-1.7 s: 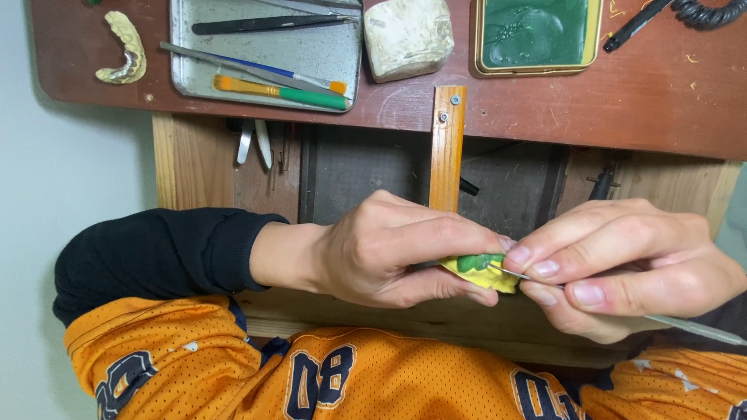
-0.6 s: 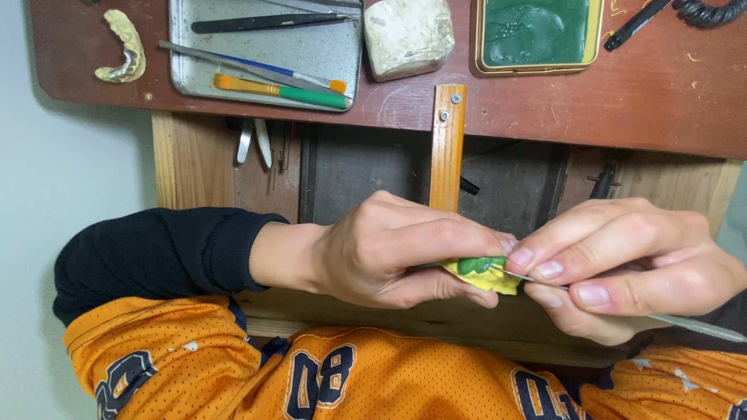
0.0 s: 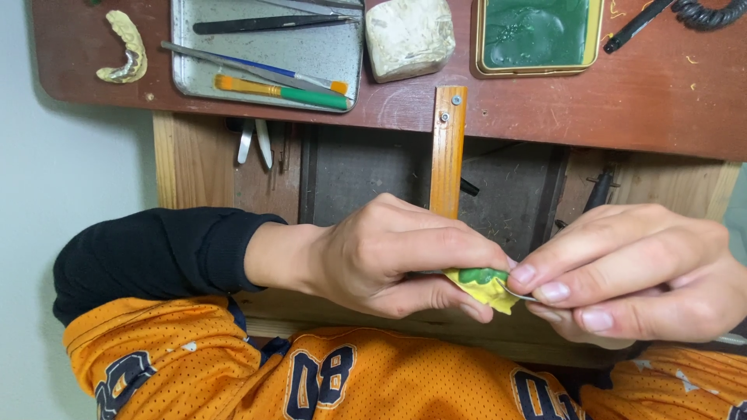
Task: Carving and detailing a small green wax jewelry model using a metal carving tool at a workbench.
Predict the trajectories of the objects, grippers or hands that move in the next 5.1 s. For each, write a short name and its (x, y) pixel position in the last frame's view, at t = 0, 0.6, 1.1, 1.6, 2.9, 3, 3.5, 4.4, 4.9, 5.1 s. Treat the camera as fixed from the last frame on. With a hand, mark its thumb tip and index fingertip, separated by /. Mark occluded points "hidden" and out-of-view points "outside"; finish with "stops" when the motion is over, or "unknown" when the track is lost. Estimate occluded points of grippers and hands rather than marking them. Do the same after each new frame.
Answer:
metal carving tool: (525, 297) (522, 301) (517, 304) (518, 306) (516, 307) stops
right hand: (577, 314)/(567, 298) (575, 324)/(550, 297) (567, 331)/(544, 304) (565, 336)/(542, 308) (558, 339)/(538, 309) stops

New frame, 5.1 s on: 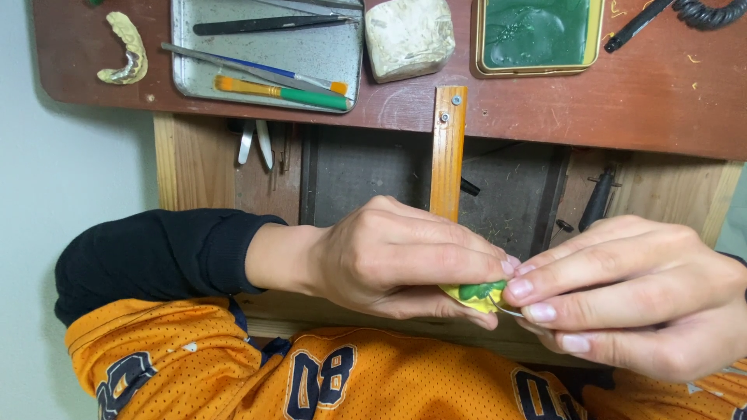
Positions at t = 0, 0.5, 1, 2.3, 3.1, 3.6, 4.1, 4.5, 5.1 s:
yellow dental cast with green wax: (475, 295) (476, 296) (474, 293) (486, 275) (487, 269) (495, 271) (494, 271) (483, 263) (477, 251)
metal carving tool: (514, 313) (517, 313) (514, 308) (622, 295) (619, 301) (622, 304) (622, 305) (661, 297) (639, 294)
left hand: (483, 324)/(506, 274) (484, 327)/(504, 272) (486, 327)/(503, 274) (481, 315)/(508, 265) (473, 306)/(505, 231) (476, 294)/(500, 231) (474, 297)/(502, 231) (480, 298)/(498, 243) (476, 286)/(463, 242)
right hand: (557, 345)/(536, 313) (563, 344)/(539, 315) (553, 341)/(538, 312) (514, 314)/(579, 298) (486, 311)/(583, 316) (487, 318)/(565, 311) (485, 321)/(563, 311) (608, 336)/(600, 306) (550, 285)/(588, 274)

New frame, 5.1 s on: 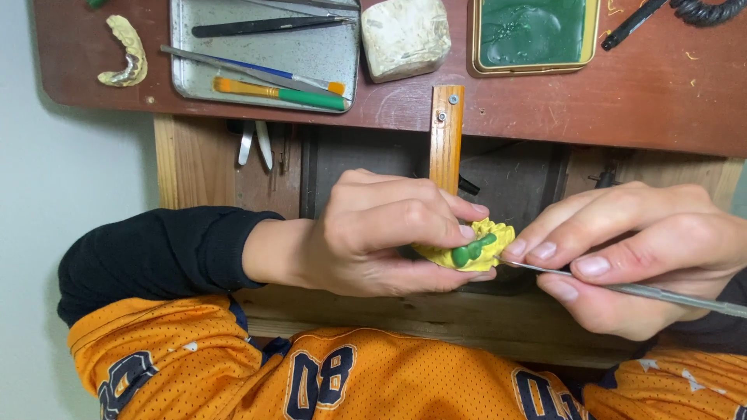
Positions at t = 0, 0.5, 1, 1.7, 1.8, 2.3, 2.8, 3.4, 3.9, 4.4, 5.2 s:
metal carving tool: (636, 291) (625, 298) (626, 301) (627, 303) (627, 304) (630, 307) (631, 307) (633, 292) stops
left hand: (472, 284)/(459, 240) (478, 277)/(461, 239) (478, 275)/(462, 239) (475, 278)/(463, 241) (472, 278)/(463, 241) (472, 280)/(465, 243) (473, 280)/(466, 244) (482, 292)/(481, 235) stops
right hand: (548, 283)/(585, 271) (532, 275)/(576, 270) (532, 272)/(576, 274) (529, 277)/(574, 280) (529, 277)/(575, 280) (528, 280)/(574, 284) (534, 284)/(576, 283) (541, 278)/(582, 271) (540, 280)/(578, 276) stops

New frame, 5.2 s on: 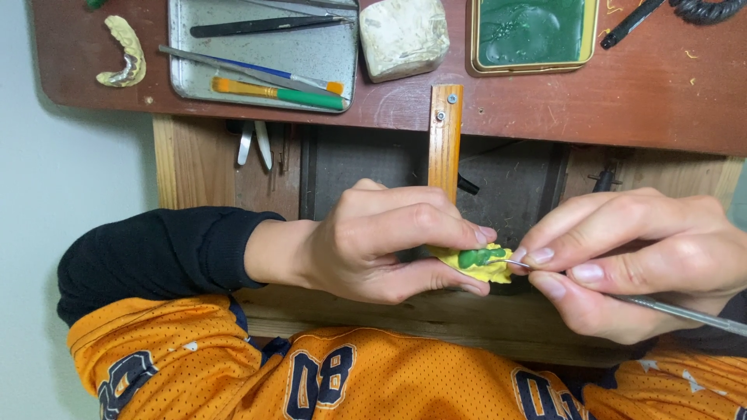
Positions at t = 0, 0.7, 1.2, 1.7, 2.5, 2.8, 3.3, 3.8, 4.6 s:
metal carving tool: (633, 299) (633, 300) (633, 301) (632, 301) (630, 299) (627, 303) (643, 339) (645, 327) (644, 341)
left hand: (478, 291)/(477, 239) (478, 292)/(477, 239) (476, 295)/(474, 242) (477, 295)/(475, 242) (479, 299)/(474, 247) (480, 299)/(469, 248) (477, 302)/(469, 249) (476, 299)/(478, 246) (481, 306)/(469, 254)
right hand: (538, 285)/(579, 279) (539, 286)/(580, 281) (539, 287)/(575, 281) (541, 287)/(576, 280) (539, 286)/(580, 279) (540, 287)/(579, 284) (548, 299)/(576, 303) stops

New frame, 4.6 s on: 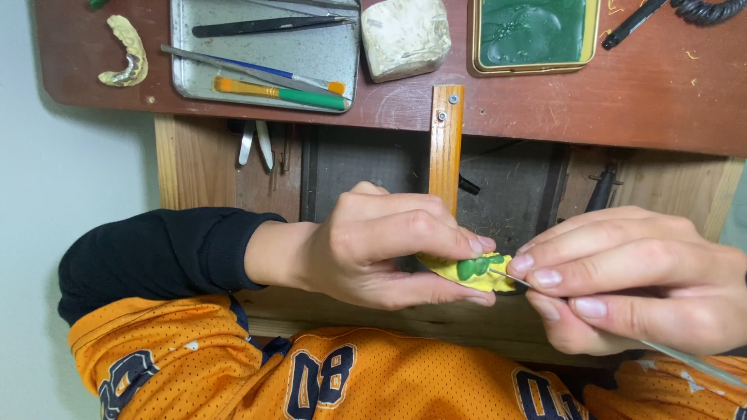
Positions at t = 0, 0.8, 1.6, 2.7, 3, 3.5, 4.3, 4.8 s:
metal carving tool: (644, 342) (506, 278) (507, 278) (506, 282) (506, 281) (506, 277) (507, 283) (507, 284)
right hand: (543, 300)/(572, 306) (512, 299)/(560, 313) (513, 296)/(559, 314) (512, 300)/(558, 320) (511, 302)/(559, 318) (513, 299)/(557, 317) (515, 301)/(559, 321) (515, 303)/(557, 323)

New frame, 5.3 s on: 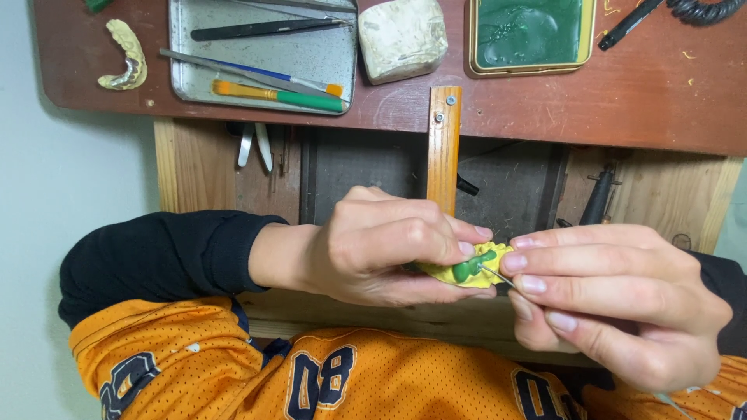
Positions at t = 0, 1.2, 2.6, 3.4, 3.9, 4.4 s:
yellow dental cast with green wax: (470, 266) (470, 270) (470, 271) (458, 273) (453, 273) (446, 276)
metal carving tool: (504, 280) (503, 285) (511, 287) (634, 344) (627, 328) (625, 328)
left hand: (476, 300)/(457, 257) (477, 303)/(459, 259) (476, 300)/(463, 256) (487, 304)/(465, 256) (489, 299)/(471, 252) (486, 293)/(473, 250)
right hand: (513, 299)/(558, 318) (510, 302)/(555, 323) (526, 304)/(541, 295) (532, 301)/(569, 304) (529, 297)/(569, 299) (526, 290)/(578, 304)

